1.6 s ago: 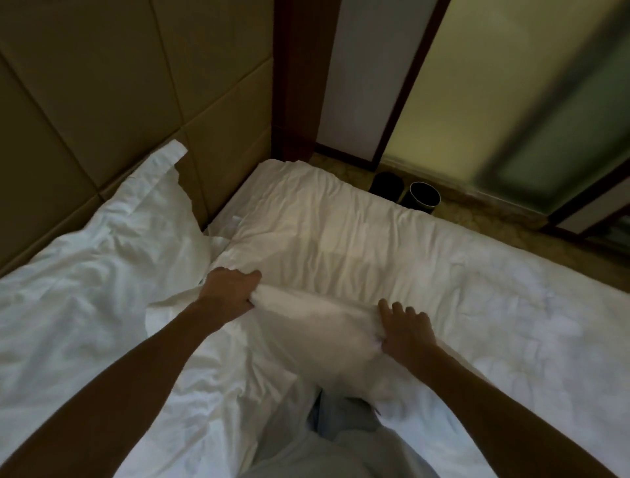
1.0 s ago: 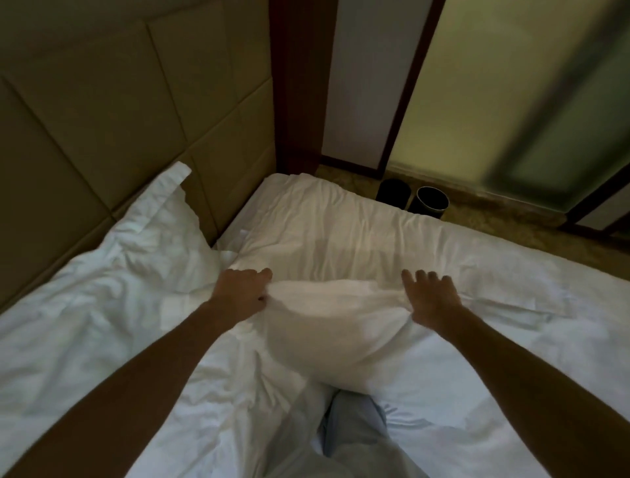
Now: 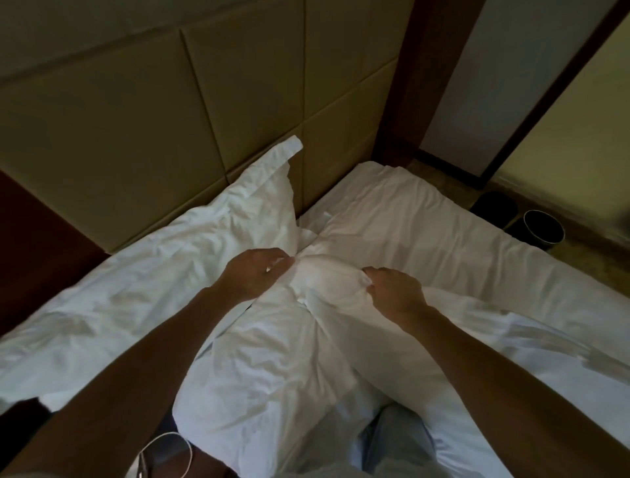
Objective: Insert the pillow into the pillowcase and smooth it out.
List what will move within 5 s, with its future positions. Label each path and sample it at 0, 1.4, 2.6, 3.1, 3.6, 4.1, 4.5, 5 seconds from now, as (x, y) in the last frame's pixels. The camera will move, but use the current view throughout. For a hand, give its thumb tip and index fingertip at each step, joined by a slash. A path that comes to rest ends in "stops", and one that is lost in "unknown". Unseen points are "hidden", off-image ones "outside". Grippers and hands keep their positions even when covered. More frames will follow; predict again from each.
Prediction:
white pillow in pillowcase: (463, 370) (478, 394) (463, 360) (457, 356) (449, 377) (450, 347) (420, 350) (403, 336)
left hand: (291, 258)/(287, 263) (290, 264)/(286, 264) (364, 293)/(368, 280) (360, 288)/(361, 269) (325, 294)/(340, 278) (334, 238)/(336, 223) (300, 276)/(301, 262) (285, 290)/(292, 273)
right hand: (368, 283)/(363, 268) (372, 296)/(370, 290) (586, 340)/(586, 314) (576, 373)/(566, 358) (584, 423)/(590, 400) outside (582, 357)/(586, 351) (525, 311)/(517, 292)

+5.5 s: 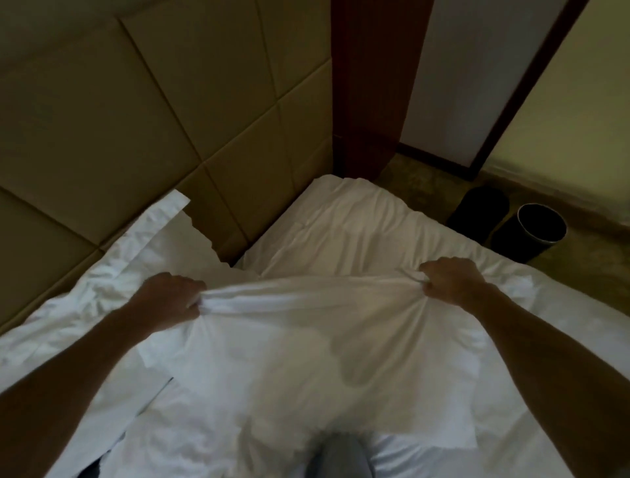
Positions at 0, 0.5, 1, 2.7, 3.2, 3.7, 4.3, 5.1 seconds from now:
white pillow in pillowcase: (320, 355) (335, 303) (301, 269) (277, 175) (261, 186) (259, 176) (272, 179) (277, 181)
left hand: (203, 303)/(200, 292) (204, 252)/(199, 244) (174, 248)/(171, 241) unknown
right hand: (420, 280)/(424, 270) (435, 226)/(430, 210) (412, 183)/(410, 178) (334, 83)/(326, 77) (320, 102)/(312, 91) (302, 135)/(291, 119) (351, 174)/(344, 160) (343, 168)/(349, 162)

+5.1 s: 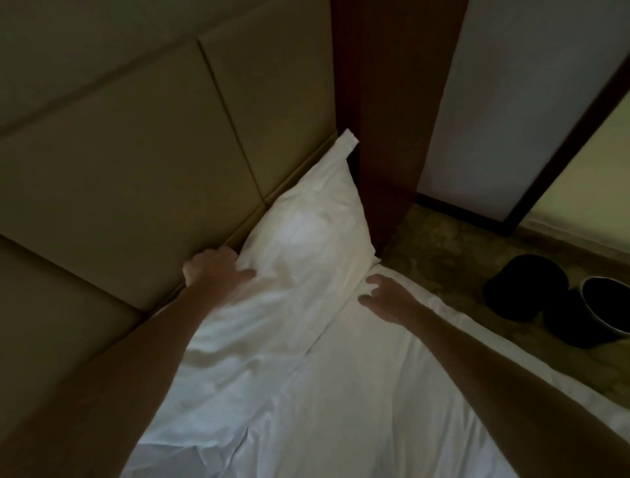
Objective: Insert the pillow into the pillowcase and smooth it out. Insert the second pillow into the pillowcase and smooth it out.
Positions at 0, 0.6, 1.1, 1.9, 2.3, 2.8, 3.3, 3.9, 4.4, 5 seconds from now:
left hand: (259, 270)/(233, 262) (237, 266)/(234, 238) (236, 288)/(239, 272) (181, 344)/(188, 335) (285, 444)/(298, 412) outside outside unknown
right hand: (359, 296)/(366, 278) (257, 260)/(273, 251) (264, 261)/(275, 237) (229, 364)/(250, 339) outside/(380, 454) outside outside outside unknown

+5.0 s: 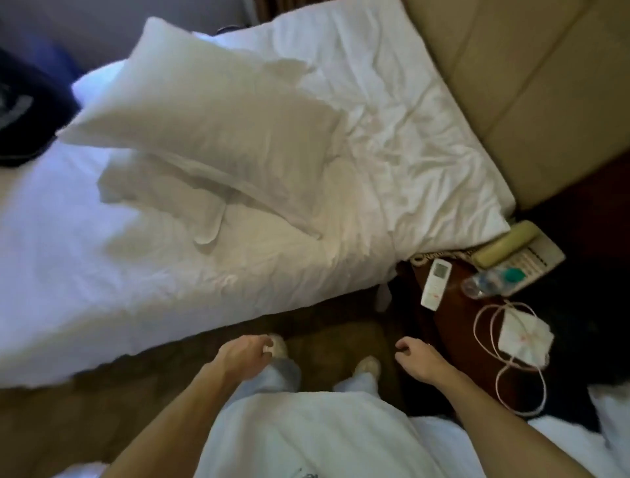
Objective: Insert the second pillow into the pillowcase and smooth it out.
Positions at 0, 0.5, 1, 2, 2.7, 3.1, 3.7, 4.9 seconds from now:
white pillow in pillowcase: (212, 118) (212, 118) (212, 118) (232, 126) (227, 134) (227, 150) (227, 160) (172, 177)
left hand: (271, 350)/(274, 347) (211, 292)/(218, 291) (170, 210)/(176, 209) (210, 59)/(205, 48) (211, 70)/(195, 61) (195, 107)/(181, 82) (184, 97)/(187, 100) (21, 92)/(41, 110)
right hand: (397, 354)/(397, 345) (322, 275)/(326, 272) (260, 199)/(268, 196) (248, 69)/(264, 67) (222, 82)/(243, 97) (209, 125)/(230, 124) (215, 179)/(232, 165) (116, 133)/(135, 145)

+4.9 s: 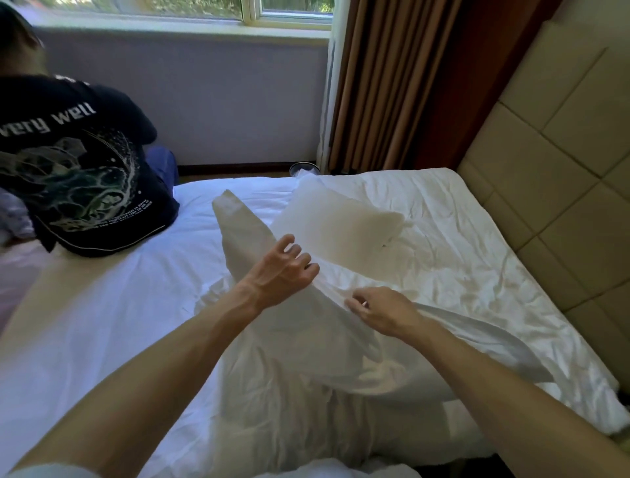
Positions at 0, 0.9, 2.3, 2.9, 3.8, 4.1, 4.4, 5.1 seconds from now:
white pillow in pillowcase: (354, 335) (349, 337) (325, 338) (327, 344) (362, 318) (375, 319) (374, 316) (378, 304)
left hand: (287, 256)/(293, 271) (213, 269)/(210, 237) (177, 258)/(181, 251) (229, 258)/(243, 246) (339, 281)/(346, 279) (361, 286)/(359, 277) (349, 276)/(345, 275) (335, 245)/(339, 244)
right hand: (347, 299)/(355, 311) (319, 305)/(324, 280) (293, 294)/(277, 255) (296, 290)/(286, 252) (467, 319)/(459, 320) (475, 323)/(473, 320) (450, 310)/(461, 321) (451, 285)/(456, 279)

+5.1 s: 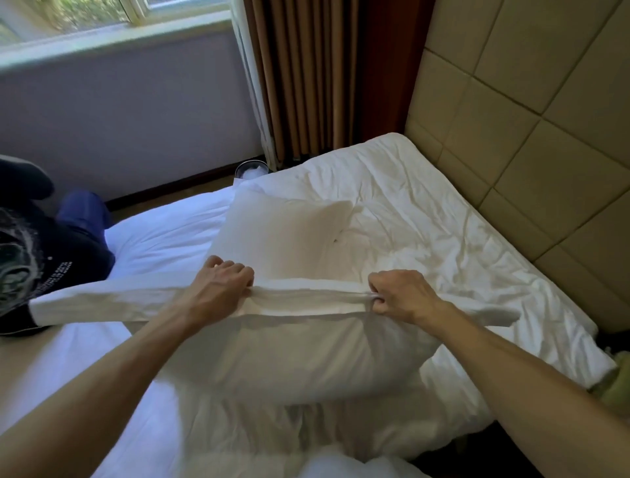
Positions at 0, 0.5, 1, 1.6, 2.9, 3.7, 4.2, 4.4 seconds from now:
white pillow in pillowcase: (300, 345) (300, 357) (314, 350) (303, 356) (289, 369) (319, 373) (473, 360) (488, 367)
left hand: (242, 287)/(243, 287) (340, 309)/(340, 312) (345, 302)/(345, 303) (343, 300)/(346, 303) (202, 334)/(209, 324) (233, 302)/(231, 300) (368, 284)/(368, 278) (394, 310)/(395, 304)
right hand: (379, 301)/(383, 292) (392, 311)/(386, 301) (475, 317)/(475, 322) (380, 314)/(375, 297) (394, 349)/(387, 341) (473, 338)/(465, 343) outside/(629, 347) outside

